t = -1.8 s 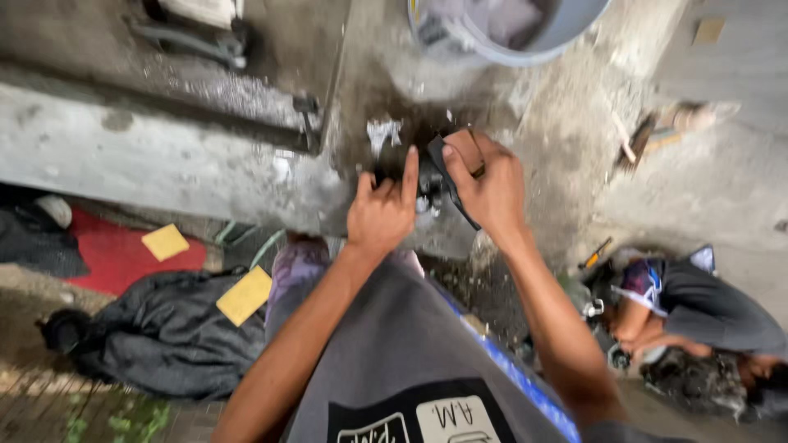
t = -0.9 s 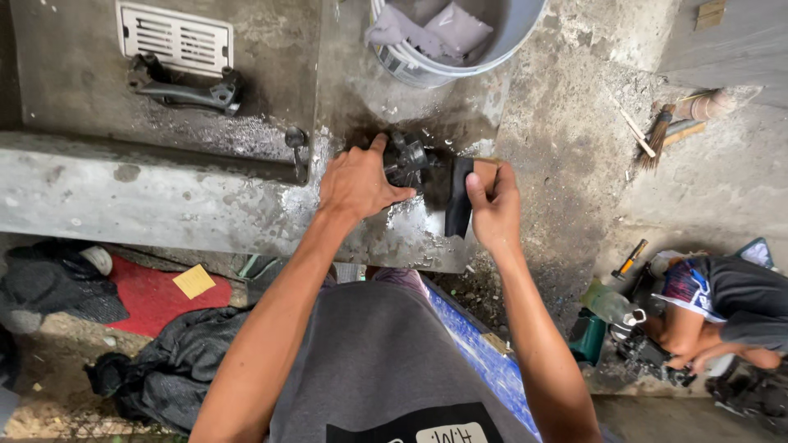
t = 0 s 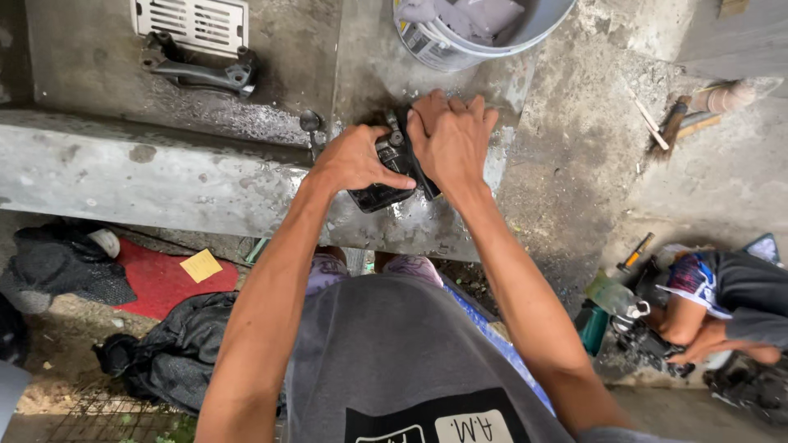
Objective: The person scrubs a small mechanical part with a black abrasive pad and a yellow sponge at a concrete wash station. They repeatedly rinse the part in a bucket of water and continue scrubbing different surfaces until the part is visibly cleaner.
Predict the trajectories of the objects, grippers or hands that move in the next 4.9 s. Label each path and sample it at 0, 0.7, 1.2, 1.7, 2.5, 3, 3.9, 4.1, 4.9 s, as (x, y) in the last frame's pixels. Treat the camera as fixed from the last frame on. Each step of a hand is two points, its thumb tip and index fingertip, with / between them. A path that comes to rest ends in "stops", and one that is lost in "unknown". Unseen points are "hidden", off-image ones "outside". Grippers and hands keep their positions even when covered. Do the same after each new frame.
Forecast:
black metal brake caliper: (385, 170) (393, 153) (382, 165) (404, 148) (414, 156) (428, 159) (428, 161) (415, 165) (416, 165)
folded black abrasive pad with tan and yellow backing: (425, 160) (498, 196) (485, 238) (479, 224) (397, 160) (410, 161) (415, 166) (404, 139) (407, 145)
left hand: (407, 190)/(380, 132) (403, 175)/(380, 119) (431, 155)/(414, 135) (392, 98)/(373, 110) (386, 154)/(382, 115) (405, 201)/(400, 149) (419, 202)/(402, 147) stops
right hand: (418, 117)/(433, 109) (496, 178)/(513, 161) (484, 221)/(492, 216) (484, 208)/(488, 197) (392, 171)/(414, 129) (401, 163)/(415, 123) (406, 167)/(416, 121) (403, 151)/(418, 106) (410, 154)/(421, 123)

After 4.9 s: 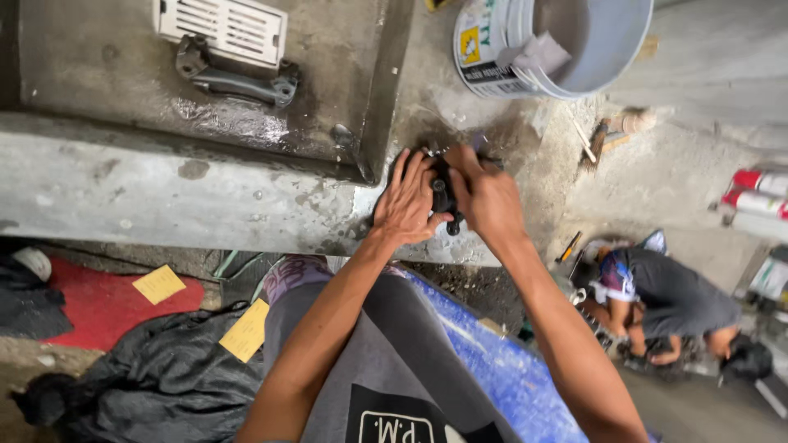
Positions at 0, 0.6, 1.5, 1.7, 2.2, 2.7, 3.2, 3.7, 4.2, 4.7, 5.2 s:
black metal brake caliper: (448, 187) (461, 184) (449, 189) (451, 187) (455, 189) (478, 186) (466, 180) (484, 174) (475, 163) (472, 156) (464, 148)
folded black abrasive pad with tan and yellow backing: (456, 170) (469, 205) (452, 152) (459, 154) (467, 170) (546, 169) (525, 242) (510, 250) (505, 205) (513, 152) (502, 147)
left hand: (455, 219)/(429, 168) (451, 218)/(430, 169) (456, 217)/(433, 169) (460, 216)/(436, 169) (462, 218)/(440, 169) (467, 213)/(444, 167) (467, 211)/(438, 168) (502, 173)/(478, 160) (469, 186)/(476, 154) (466, 181)/(468, 123) (462, 178)/(459, 123)
right hand: (460, 177)/(468, 150) (464, 206)/(490, 183) (455, 168)/(467, 145) (456, 161)/(467, 139) (464, 162)/(473, 140) (536, 171)/(559, 155) (528, 234)/(538, 224) (514, 242)/(522, 236) (505, 200)/(528, 171) (508, 150)/(534, 128) (500, 141)/(527, 120)

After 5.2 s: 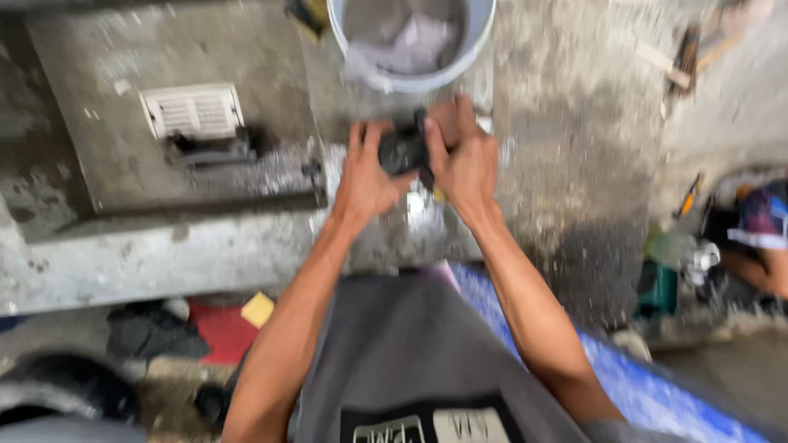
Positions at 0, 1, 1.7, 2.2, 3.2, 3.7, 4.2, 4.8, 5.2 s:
black metal brake caliper: (404, 149) (412, 150) (389, 155) (384, 159) (375, 168) (378, 168) (369, 167) stops
folded black abrasive pad with tan and yellow backing: (435, 138) (447, 129) (426, 148) (418, 162) (444, 163) (415, 150) (388, 164) (387, 153) (407, 153)
left hand: (413, 178)/(389, 128) (419, 165)/(389, 121) (393, 136)/(369, 127) (372, 120)/(358, 121) (343, 137)/(341, 146) (342, 141)/(339, 152) stops
right hand: (427, 133)/(455, 101) (437, 128)/(464, 98) (402, 133)/(437, 102) (416, 160)/(433, 141) (429, 143)/(458, 108) (398, 121)/(410, 104) (384, 144)/(397, 124) (371, 163)/(394, 148) (391, 155)/(409, 144)

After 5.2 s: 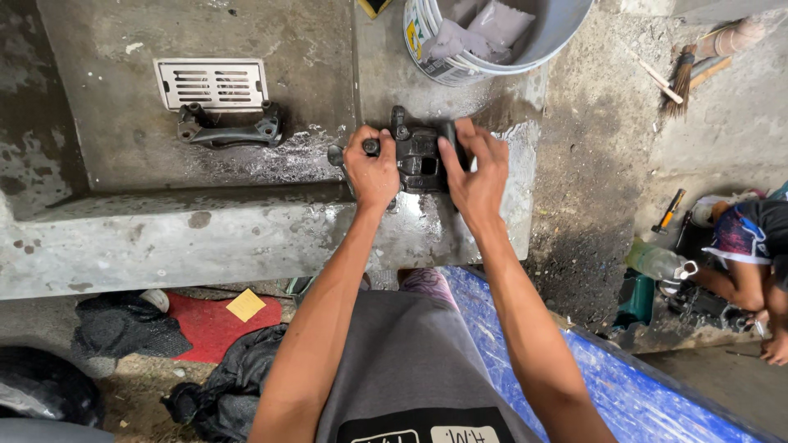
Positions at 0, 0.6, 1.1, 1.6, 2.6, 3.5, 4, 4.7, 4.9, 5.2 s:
black metal brake caliper: (411, 158) (408, 158) (399, 159) (402, 156) (412, 158) (422, 146) stops
folded black abrasive pad with tan and yellow backing: (454, 145) (449, 160) (422, 154) (433, 158) (427, 145) (525, 210) (510, 214) (503, 216) (497, 212) (496, 207)
left hand: (387, 125)/(382, 140) (385, 126)/(380, 141) (366, 127)/(380, 134) (362, 130)/(379, 136) (384, 127)/(397, 137) (464, 183)/(452, 165) (494, 188)/(483, 182) (482, 186)/(474, 178) (477, 181)/(467, 173) (489, 205)/(479, 185)
right hand: (438, 145)/(457, 136) (424, 150)/(440, 133) (426, 155)/(440, 141) (425, 153)/(438, 148) (415, 162)/(425, 153) (558, 179)/(526, 158) (550, 188)/(529, 154) (540, 191)/(526, 174) (531, 196)/(521, 179) (517, 199)/(509, 181)

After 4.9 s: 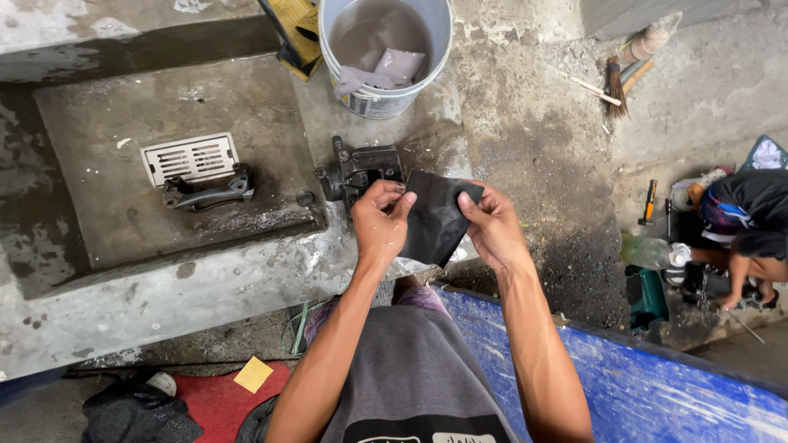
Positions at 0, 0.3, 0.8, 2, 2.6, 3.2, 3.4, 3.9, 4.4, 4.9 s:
black metal brake caliper: (362, 172) (362, 172) (362, 172) (362, 172) (364, 178) (367, 189) (368, 191) stops
folded black abrasive pad with tan and yellow backing: (438, 217) (435, 211) (450, 224) (462, 225) (458, 222) (404, 180) (402, 175) (405, 202) (398, 207) (401, 178)
left hand: (414, 193)/(405, 189) (425, 210)/(412, 194) (461, 234)/(427, 197) (469, 232)/(451, 188) (360, 222)/(364, 147) (381, 229)/(336, 163) (382, 246)/(340, 162) (386, 243)/(345, 161) (386, 241)/(348, 162) (384, 245)/(345, 170)
right hand: (462, 196)/(453, 185) (452, 201)/(443, 189) (472, 222)/(461, 210) (479, 220)/(480, 227) (473, 197)/(472, 207) (398, 194)/(409, 174) (391, 193)/(401, 176) (396, 200)/(407, 181) (389, 206)/(396, 197) (388, 203)/(391, 197)

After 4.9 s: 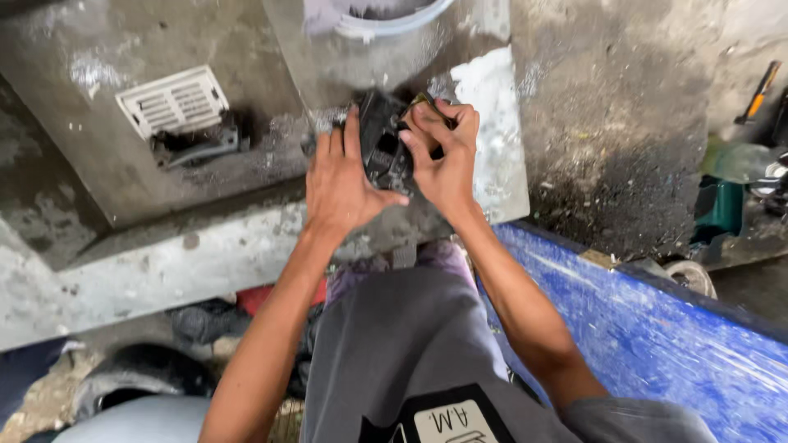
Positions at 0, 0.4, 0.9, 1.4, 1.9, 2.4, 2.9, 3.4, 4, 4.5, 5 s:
black metal brake caliper: (384, 141) (388, 138) (382, 138) (383, 138) (372, 146) (371, 148) (368, 136) (370, 134) (380, 131) (370, 139) (382, 138)
folded black abrasive pad with tan and yellow backing: (420, 117) (447, 85) (412, 143) (418, 102) (378, 83) (373, 88) (395, 131) (375, 144) (391, 148) (389, 126) (441, 145)
left hand: (401, 202)/(347, 108) (403, 202)/(345, 100) (400, 201)/(345, 106) (402, 196)/(341, 114) (414, 192)/(325, 132) (418, 188)/(329, 133) (407, 175)/(329, 129) (404, 180)/(327, 129) (404, 187)/(327, 131) (407, 183)/(335, 132) (415, 187)/(340, 128)
right hand: (404, 153)/(408, 143) (436, 98)/(448, 88) (406, 153)/(411, 152) (398, 123)/(407, 115) (357, 108)/(364, 103) (346, 106)/(362, 104) (382, 125)/(385, 110) (366, 138)/(377, 136) (379, 141)/(385, 136) (389, 158)/(398, 153) (431, 154)/(444, 153)

